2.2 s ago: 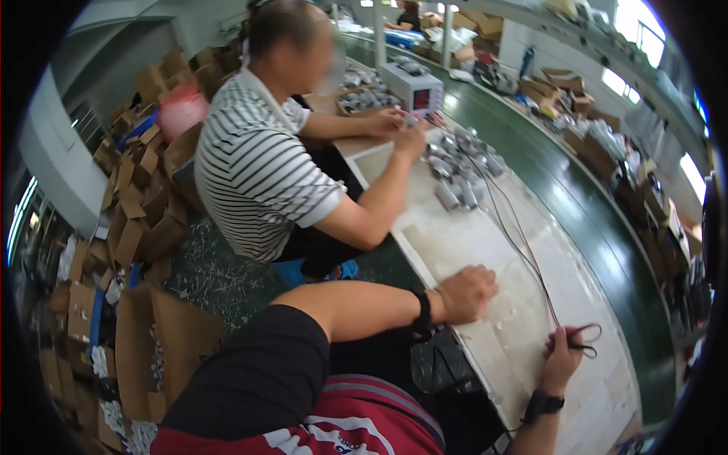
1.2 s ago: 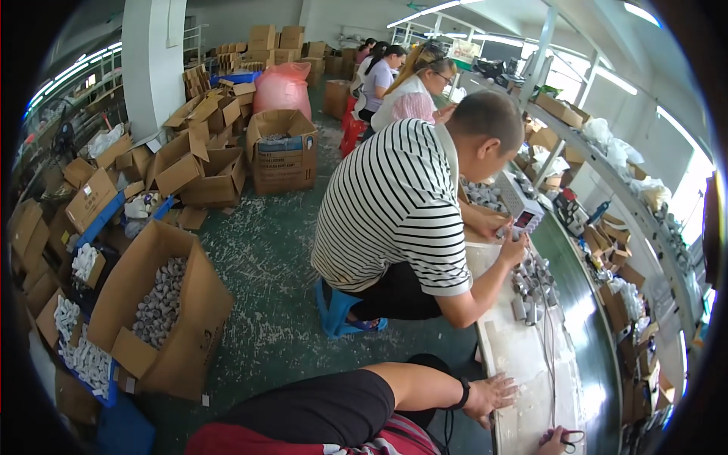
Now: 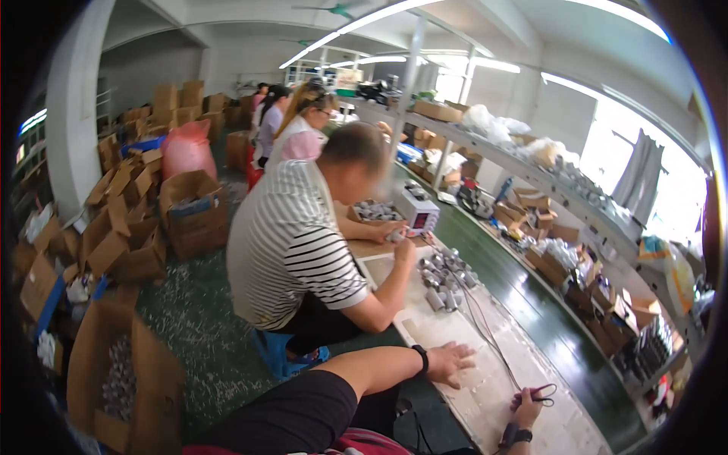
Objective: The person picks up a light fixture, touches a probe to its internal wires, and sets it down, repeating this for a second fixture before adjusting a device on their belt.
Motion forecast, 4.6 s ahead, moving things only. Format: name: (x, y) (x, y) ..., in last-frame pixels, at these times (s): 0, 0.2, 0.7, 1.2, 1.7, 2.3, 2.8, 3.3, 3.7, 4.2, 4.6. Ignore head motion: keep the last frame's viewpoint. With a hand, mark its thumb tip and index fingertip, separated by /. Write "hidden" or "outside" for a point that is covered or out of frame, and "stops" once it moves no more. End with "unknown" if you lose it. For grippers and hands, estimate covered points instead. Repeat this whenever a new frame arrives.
red and black test probes: (531, 397) (529, 401) (527, 405) (525, 409) (528, 410) (527, 411) (523, 416) (520, 418) (530, 405) (525, 406) (521, 406)
right hand: (529, 389)/(527, 391) (523, 396)/(522, 397) (516, 400)/(517, 400) (514, 404)/(513, 406) (514, 407)/(511, 410) (512, 411)/(511, 410) (508, 413)/(508, 412) (502, 413)/(503, 413) (521, 400)/(521, 401) (516, 400)/(517, 401) (511, 403)/(512, 402)

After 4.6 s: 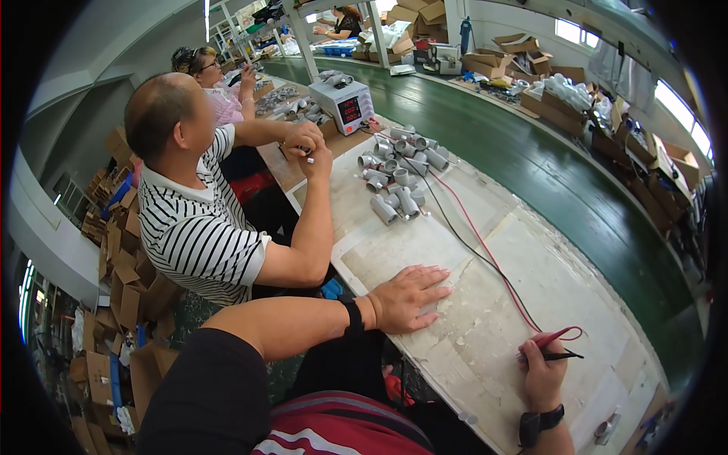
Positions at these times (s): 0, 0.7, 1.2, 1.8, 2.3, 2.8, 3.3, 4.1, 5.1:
red and black test probes: (545, 347) (536, 357) (541, 347) (555, 344) (536, 344) (543, 335) (550, 319) (560, 336) (550, 337)
gray cylindrical light fixture: (606, 429) (606, 429) (606, 429) (606, 429) (606, 429) (606, 429) (606, 429) (509, 317) (512, 331)
left hand: (433, 316)/(449, 290) (435, 313)/(449, 287) (432, 312)/(447, 286) (443, 312)/(454, 285) (429, 306)/(443, 286) (513, 393)/(538, 376) (604, 416)/(616, 419) (513, 326)/(515, 300) (513, 351)/(510, 321)
right hand: (530, 342)/(532, 341) (516, 352)/(522, 354) (519, 345)/(522, 346) (537, 338)/(538, 339) (517, 340)/(521, 345) (528, 339)/(530, 337) (541, 313)/(535, 316) (546, 324)/(542, 328) (531, 329)/(531, 329)

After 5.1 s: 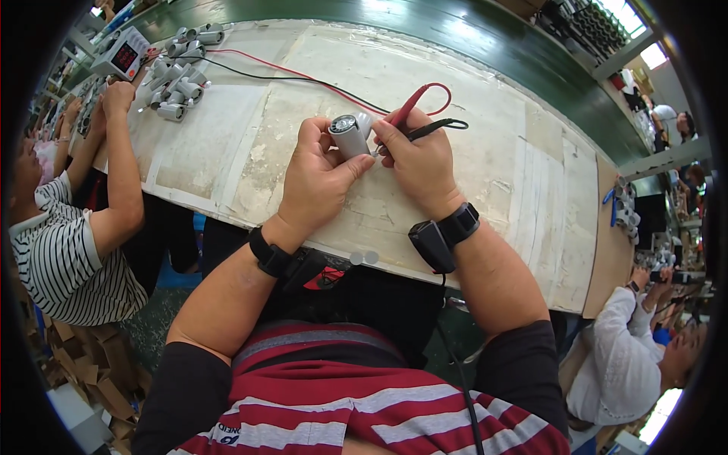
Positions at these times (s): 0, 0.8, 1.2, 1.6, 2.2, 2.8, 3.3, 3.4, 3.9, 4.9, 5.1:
red and black test probes: (409, 124) (407, 126) (407, 125) (407, 126) (407, 126) (428, 121) (424, 122) (422, 122) (426, 129) (398, 126) (398, 128)
gray cylindrical light fixture: (350, 135) (349, 134) (349, 134) (349, 134) (350, 133) (315, 145) (288, 154) (284, 156) (210, 141) (151, 130) (151, 130)
left hand: (368, 157)/(343, 127) (367, 156)/(343, 128) (366, 156)/(342, 128) (367, 156)/(343, 128) (368, 156)/(344, 129) (301, 134)/(324, 125) (272, 133)/(304, 134) (267, 134)/(296, 134) (199, 115)/(216, 124) (527, 223)/(532, 208) (514, 218)/(515, 203)
right hand: (377, 125)/(380, 126) (376, 126)/(379, 128) (375, 126)/(378, 128) (376, 127)/(378, 128) (376, 126)/(379, 128) (398, 114)/(397, 118) (398, 114)/(397, 118) (397, 113)/(396, 118) (403, 120)/(402, 125) (372, 130)/(378, 135) (371, 132)/(377, 137)

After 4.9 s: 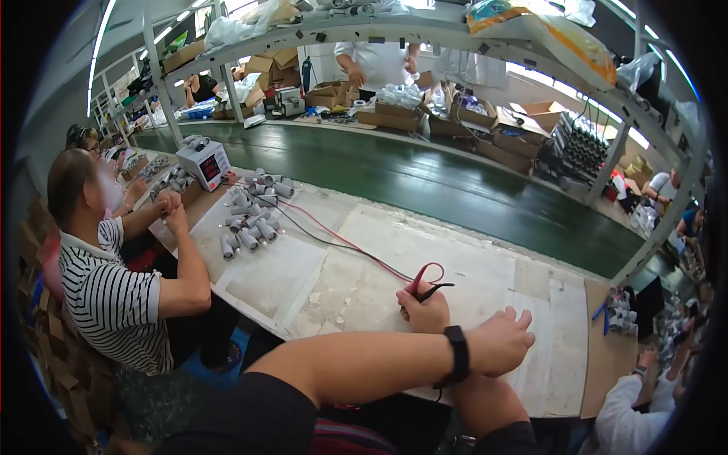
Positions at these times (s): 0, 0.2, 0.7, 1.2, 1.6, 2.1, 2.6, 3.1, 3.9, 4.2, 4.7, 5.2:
gray cylindrical light fixture: hidden hidden (520, 325) (359, 297) (358, 287) (373, 293) (365, 320) (363, 331) (372, 324) stops
left hand: (512, 353)/(517, 341) (508, 353)/(509, 342) (511, 337)/(520, 302) (345, 301)/(347, 294) (337, 293)/(344, 295) (371, 296)/(376, 278) (358, 335)/(380, 315) (360, 344)/(368, 317) (376, 321)/(371, 313) (377, 319)/(371, 312) (372, 319)/(371, 307) (373, 319)/(370, 299)

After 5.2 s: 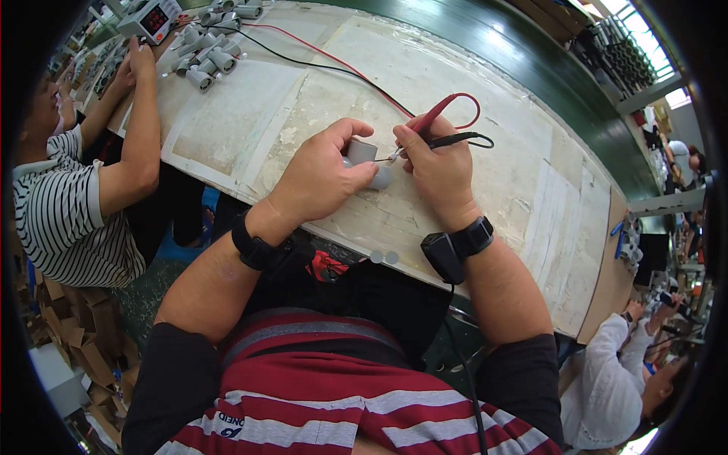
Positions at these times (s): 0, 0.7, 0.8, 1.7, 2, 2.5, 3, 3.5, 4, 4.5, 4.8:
red and black test probes: (428, 132) (429, 135) (428, 133) (461, 134) (446, 139) (507, 165) (502, 188) stops
gray cylindrical light fixture: (366, 166) (365, 168) (365, 166) (301, 143) (195, 117) (199, 102) stops
left hand: (372, 166)/(367, 136) (371, 177)/(367, 133) (373, 175)/(366, 135) (291, 152)/(308, 118) (189, 118)/(202, 89) (250, 280)/(261, 265) (279, 283)/(287, 271) (287, 307)/(285, 293) (271, 338)/(259, 334) (299, 358)/(302, 328) (306, 364)/(310, 326)
right hand: (398, 130)/(404, 129) (398, 132)/(404, 130) (398, 131)/(404, 130) (442, 121)/(439, 126) (426, 124)/(425, 130) (489, 165)/(494, 171) (529, 251)/(535, 242) (338, 309)/(355, 311) (325, 360)/(331, 319) (331, 371)/(334, 325) (325, 346)/(335, 323)

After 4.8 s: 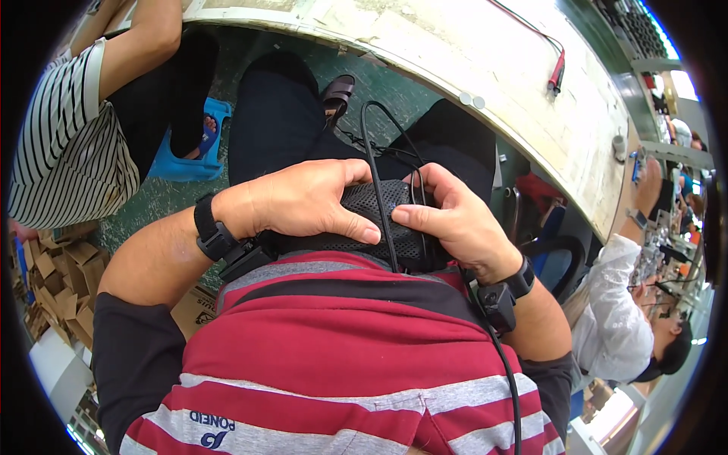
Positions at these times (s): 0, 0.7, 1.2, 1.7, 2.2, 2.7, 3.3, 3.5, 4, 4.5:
red and black test probes: (557, 75) (557, 75) (557, 75) (557, 75) (557, 75) (557, 75) (551, 77) (552, 76) (565, 52) (530, 37)
gray cylindrical light fixture: (619, 148) (619, 148) (619, 148) (619, 148) (610, 134) (535, 74) outside outside outside outside
left hand: (377, 235)/(369, 195) (399, 229)/(387, 210) (397, 220)/(384, 210) (352, 184)/(352, 180) (325, 107)/(340, 82) (486, 74)/(530, 46) (437, 30)/outside (426, 18)/outside (423, 17)/outside (442, 27)/outside
right hand: (395, 214)/(400, 189) (416, 207)/(419, 198) (415, 199)/(419, 203) (437, 173)/(435, 175) (599, 129)/(613, 133) (529, 63)/(513, 57) (546, 66)/(556, 80) (533, 70)/(551, 90) (547, 41)/(550, 47) (505, 29)/(510, 40)

